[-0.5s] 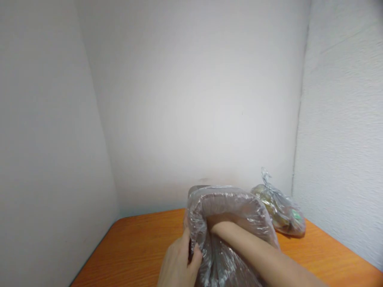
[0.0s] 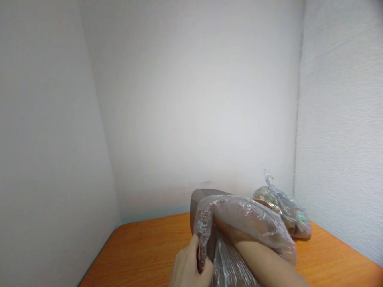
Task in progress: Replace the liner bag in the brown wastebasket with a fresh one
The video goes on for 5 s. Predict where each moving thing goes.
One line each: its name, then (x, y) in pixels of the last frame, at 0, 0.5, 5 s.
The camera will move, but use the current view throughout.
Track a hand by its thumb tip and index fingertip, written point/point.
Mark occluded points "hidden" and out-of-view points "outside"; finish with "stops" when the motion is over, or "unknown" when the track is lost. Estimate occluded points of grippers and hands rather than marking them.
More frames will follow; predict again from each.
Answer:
brown wastebasket: (235, 238) (224, 231) (215, 239)
empty translucent gray liner bag: (238, 239) (224, 229) (214, 240)
left hand: (203, 258)/(204, 242) (188, 235)/(190, 230) (180, 229)/(183, 225)

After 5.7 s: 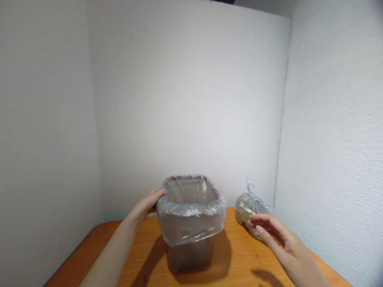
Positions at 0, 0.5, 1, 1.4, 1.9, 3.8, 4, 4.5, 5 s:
empty translucent gray liner bag: (190, 219) (191, 209) (192, 208) (192, 209) (191, 209) (189, 213) (189, 213) (188, 214) (191, 212)
right hand: (256, 225)/(249, 219) (230, 208)/(229, 220) (226, 209)/(224, 218) (224, 217)/(226, 224) (223, 225)/(224, 228) (221, 218)/(220, 222) (220, 221)/(220, 225) (219, 232)/(212, 228) (225, 219)/(223, 234)

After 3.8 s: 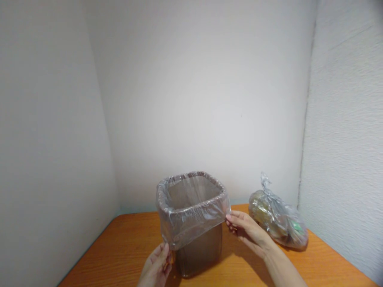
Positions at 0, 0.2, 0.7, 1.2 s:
left hand: (173, 246)/(170, 249) (168, 248)/(168, 250) (178, 253)/(169, 239) unknown
right hand: (226, 218)/(227, 222) (226, 220)/(228, 225) (225, 233)/(218, 227) (231, 219)/(230, 235)

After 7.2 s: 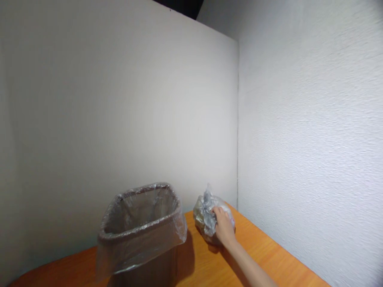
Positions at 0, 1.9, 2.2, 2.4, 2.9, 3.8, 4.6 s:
empty translucent gray liner bag: (144, 231) (144, 231) (144, 231) (144, 231) (146, 228) (148, 206) (125, 148)

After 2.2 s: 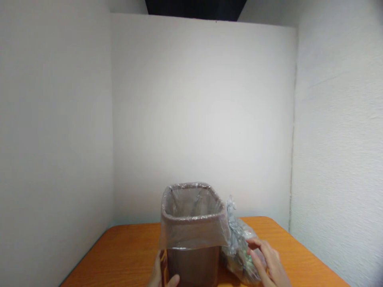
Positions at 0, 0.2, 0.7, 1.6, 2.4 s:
empty translucent gray liner bag: (193, 219) (193, 219) (194, 218) (190, 200) (177, 148)
left hand: (172, 272)/(162, 244) (163, 264)/(152, 235) (158, 245)/(161, 242) (173, 184)/(167, 191) (127, 115)/(133, 121)
right hand: (252, 255)/(247, 245) (255, 252)/(252, 243) (227, 244)/(227, 239) (206, 184)/(209, 186) (235, 144)/(227, 138)

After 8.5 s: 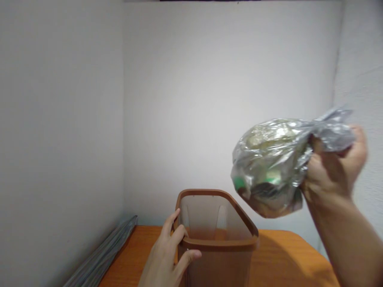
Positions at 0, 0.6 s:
left hand: (194, 247)/(191, 246) (190, 237)/(181, 213)

